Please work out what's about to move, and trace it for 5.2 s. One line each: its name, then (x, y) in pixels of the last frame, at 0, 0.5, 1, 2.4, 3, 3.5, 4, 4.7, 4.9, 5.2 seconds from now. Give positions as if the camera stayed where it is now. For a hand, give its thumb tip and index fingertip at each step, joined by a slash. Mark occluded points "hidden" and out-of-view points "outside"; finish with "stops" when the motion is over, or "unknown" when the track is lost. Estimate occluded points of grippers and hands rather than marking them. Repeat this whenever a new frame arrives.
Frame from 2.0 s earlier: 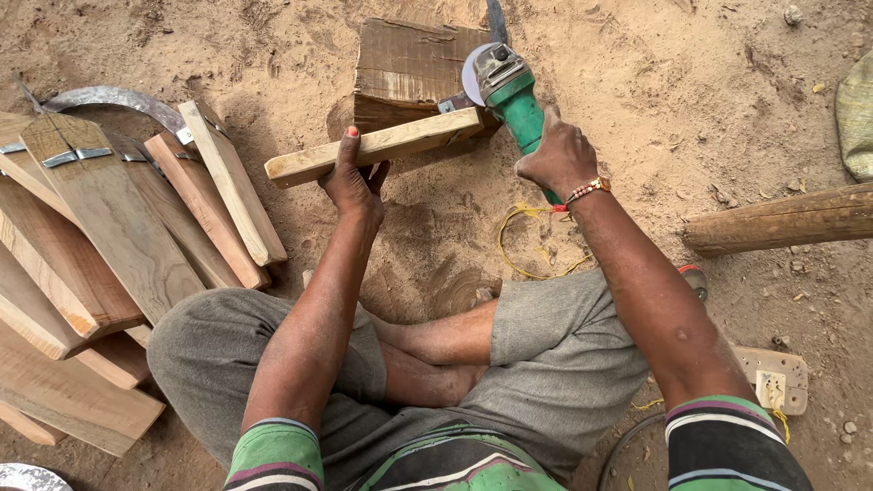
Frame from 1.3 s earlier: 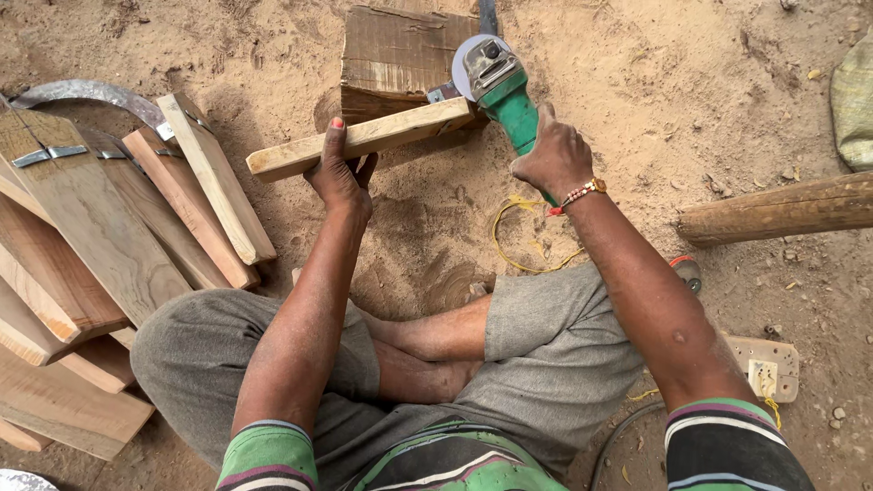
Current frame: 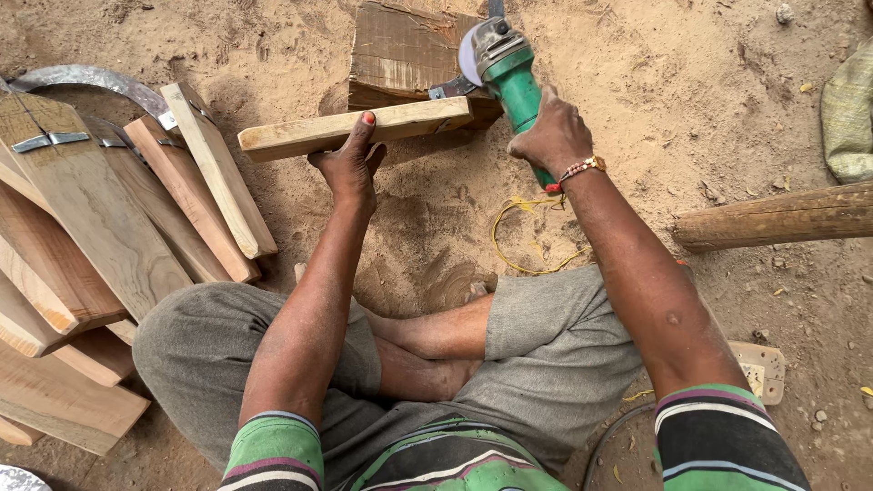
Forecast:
green angle grinder: (516, 87) (525, 100) (520, 87) (475, 154) (520, 65) (486, 131) (531, 84) (518, 109) (532, 82) (503, 114)
wooden board with curved blade: (357, 128) (356, 126) (355, 123) (250, 114) (255, 113) (275, 93) (277, 88) (278, 95) (262, 102) (249, 99)
left hand: (367, 114)/(317, 128) (368, 108)/(314, 126) (368, 106)/(313, 123) (315, 108)/(307, 114) (309, 105)/(284, 110) (326, 79)/(298, 86) (321, 67)/(305, 75) (324, 81)/(280, 95) (321, 99)/(276, 111) (316, 92)/(262, 99)
right hand: (520, 150)/(542, 102) (535, 158)/(558, 111) (530, 150)/(552, 103) (486, 206)/(502, 169) (515, 129)/(540, 88) (488, 189)/(511, 153) (516, 148)/(541, 114) (515, 165)/(540, 131) (527, 139)/(555, 102) (505, 178)/(527, 130)

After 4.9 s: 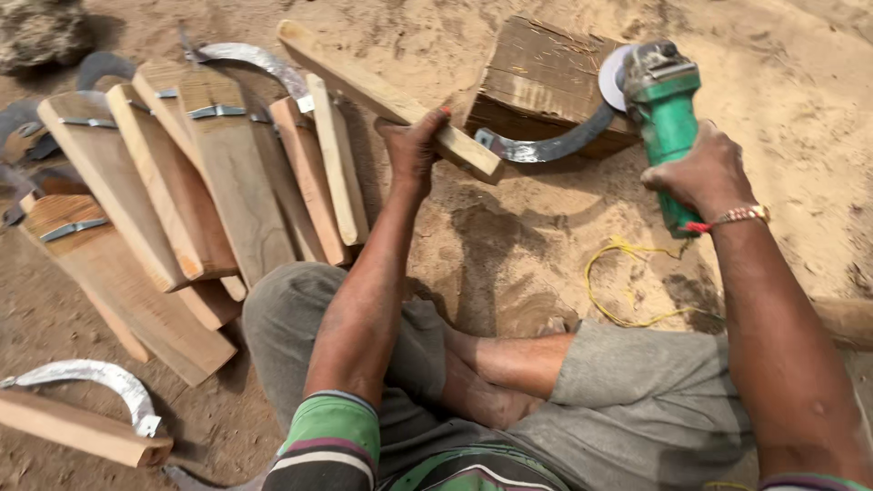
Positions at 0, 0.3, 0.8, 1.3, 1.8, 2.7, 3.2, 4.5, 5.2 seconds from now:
green angle grinder: (668, 120) (628, 151) (641, 148) (649, 125) (659, 132) (642, 167) (617, 188) (605, 183) (647, 144)
wooden board with curved blade: (390, 101) (380, 97) (379, 101) (375, 106) (373, 109) (381, 127) (395, 133) (404, 126) (392, 101)
left hand: (445, 107)/(399, 110) (443, 100)/(390, 98) (437, 105)/(397, 110) (428, 110)/(406, 112) (429, 112)/(426, 126) (452, 122)/(445, 126) (457, 127)/(444, 129) (485, 138)/(413, 124) (452, 113)/(445, 126)
right hand: (648, 180)/(691, 145) (614, 218)/(651, 171) (627, 214)/(667, 173) (640, 187)/(679, 137) (641, 199)/(679, 165) (621, 223)/(659, 190) (611, 238)/(644, 201) (587, 239)/(619, 203) (627, 202)/(666, 161)

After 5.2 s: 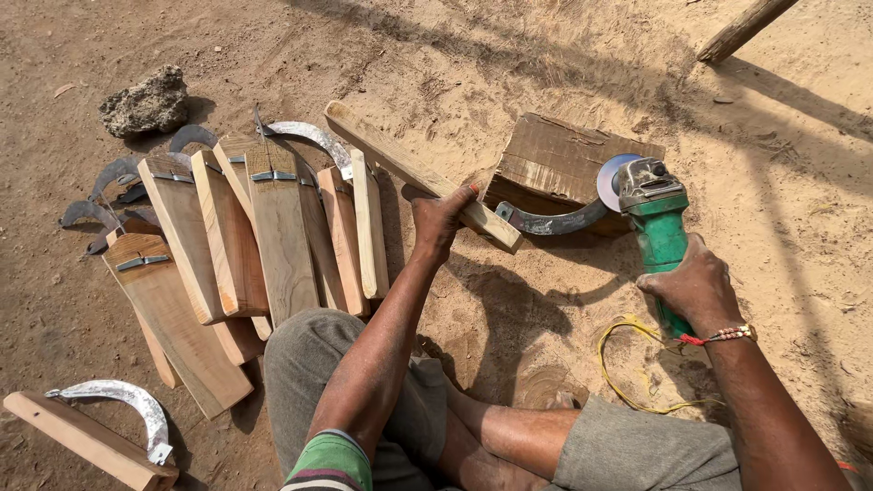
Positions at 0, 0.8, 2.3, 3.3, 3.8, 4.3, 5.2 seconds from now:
green angle grinder: (659, 229) (611, 264) (642, 234) (627, 269) (617, 265) (664, 220) (645, 244)
wooden board with curved blade: (423, 176) (420, 180) (409, 186) (433, 185) (409, 163) (404, 166) (415, 156)
left hand: (474, 190)/(468, 200) (469, 189)/(469, 197) (457, 190)/(459, 195) (511, 214)/(450, 188) (483, 199)/(428, 178) (472, 198)/(456, 184) (497, 198)/(449, 169)
right hand: (641, 283)/(679, 246) (593, 316)/(628, 288) (650, 300)/(680, 257) (590, 318)/(627, 291) (594, 316)/(631, 286) (646, 276)/(684, 242) (634, 299)/(669, 266)

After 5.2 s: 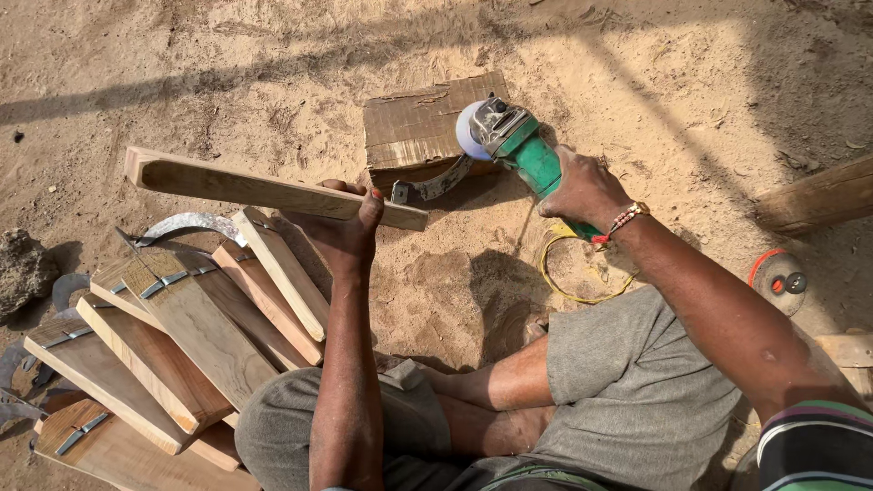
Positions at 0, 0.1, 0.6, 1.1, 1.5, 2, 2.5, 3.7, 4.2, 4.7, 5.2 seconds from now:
green angle grinder: (532, 158) (535, 141) (550, 151) (533, 186) (516, 180) (536, 141) (538, 128) (509, 158) (521, 159) (560, 112) (526, 207)
wooden board with curved blade: (280, 192) (280, 195) (373, 251) (473, 307) (484, 311) (495, 307) (282, 233) (294, 218) (294, 208) (368, 287) (483, 324)
left hand: (377, 190)/(321, 187) (378, 197)/(320, 192) (430, 239)/(370, 200) (495, 331)/(498, 323) (503, 320)/(501, 311) (511, 315)/(514, 299) (318, 225)/(267, 214) (306, 217)/(271, 203) (327, 200)/(301, 201) (363, 264)/(369, 228) (505, 341)/(509, 340)
right hand: (547, 210)/(561, 166) (550, 194)/(562, 145) (559, 204)/(556, 170) (557, 236)/(547, 196) (539, 230)/(540, 192) (547, 194)/(562, 153) (542, 183)/(551, 151) (518, 209)/(527, 172) (530, 209)/(540, 168) (564, 166)/(571, 130) (552, 250)/(547, 208)

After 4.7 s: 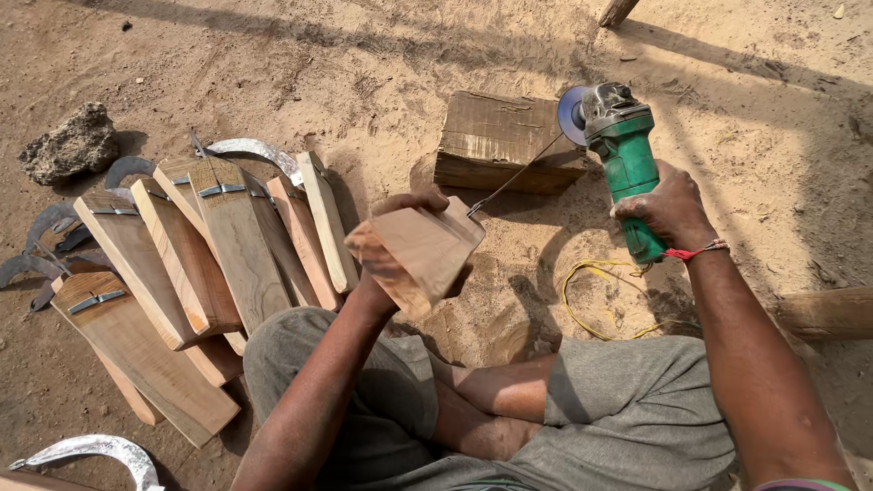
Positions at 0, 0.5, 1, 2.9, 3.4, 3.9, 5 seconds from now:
green angle grinder: (626, 161) (567, 238) (591, 197) (720, 226) hidden hidden (712, 241)
wooden board with curved blade: (417, 252) (510, 336) (528, 343) (594, 67) (534, 146) (556, 172) (538, 121)
left hand: (423, 229)/(435, 200) (514, 352)/(522, 350) (535, 349)/(540, 340) (612, 82)/outside (578, 105)/(546, 37) (563, 111)/(536, 55) (575, 105)/(535, 59)
right hand: (615, 211)/(631, 181) (580, 285)/(585, 245) (590, 244)/(611, 215) (719, 221)/(715, 208) (608, 163)/(599, 160) (590, 154)/(582, 152) (690, 197)/(679, 193)

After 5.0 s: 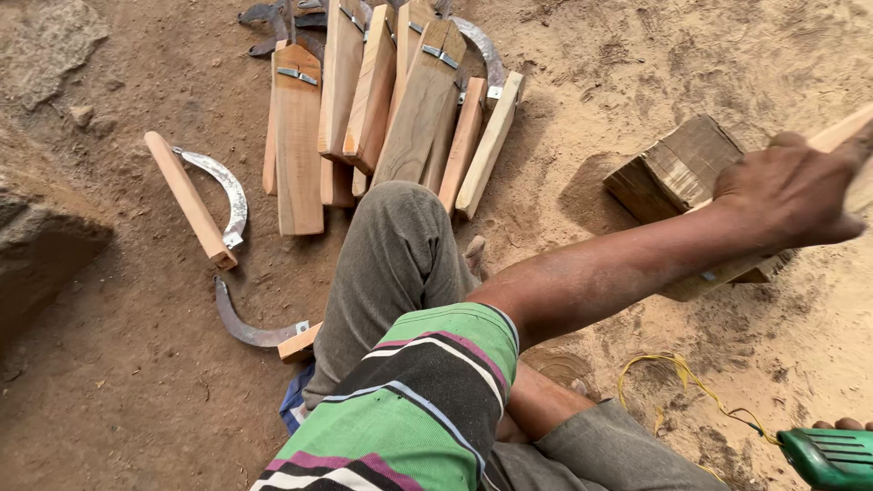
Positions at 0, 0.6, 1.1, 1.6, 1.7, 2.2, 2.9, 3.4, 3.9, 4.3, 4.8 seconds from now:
green angle grinder: (835, 458) outside outside (861, 386) (861, 391) (863, 397) outside (794, 358) (747, 327) (742, 321) (735, 314)
wooden board with curved blade: (791, 205) (756, 124) (148, 188) (172, 231) (172, 231) (172, 231) (172, 231) hidden hidden hidden hidden
grey-brown wooden board with curved blade: (419, 106) (419, 106) (419, 106) (419, 106) (419, 106) (423, 110) (571, 156) (584, 288) (603, 289) (601, 283) (599, 281)
left hand: (830, 220)/(830, 145) (739, 134)/(827, 58) (208, 182)/(140, 125) (413, 126)/(358, 99) (424, 132)/(364, 97) (440, 141)/(394, 97) (577, 201)/(572, 152) (601, 301)/(583, 284) (615, 305)/(600, 294) (608, 299)/(594, 292) (608, 296)/(593, 291)
right hand: (853, 401)/(843, 388) (867, 443)/outside outside (790, 388)/(829, 382) (789, 389)/(830, 384) (793, 392)/(832, 387) (802, 395)/(844, 390) (731, 378)/(767, 365) (713, 361)/(762, 341) (707, 356)/(758, 338) (702, 353)/(759, 333)

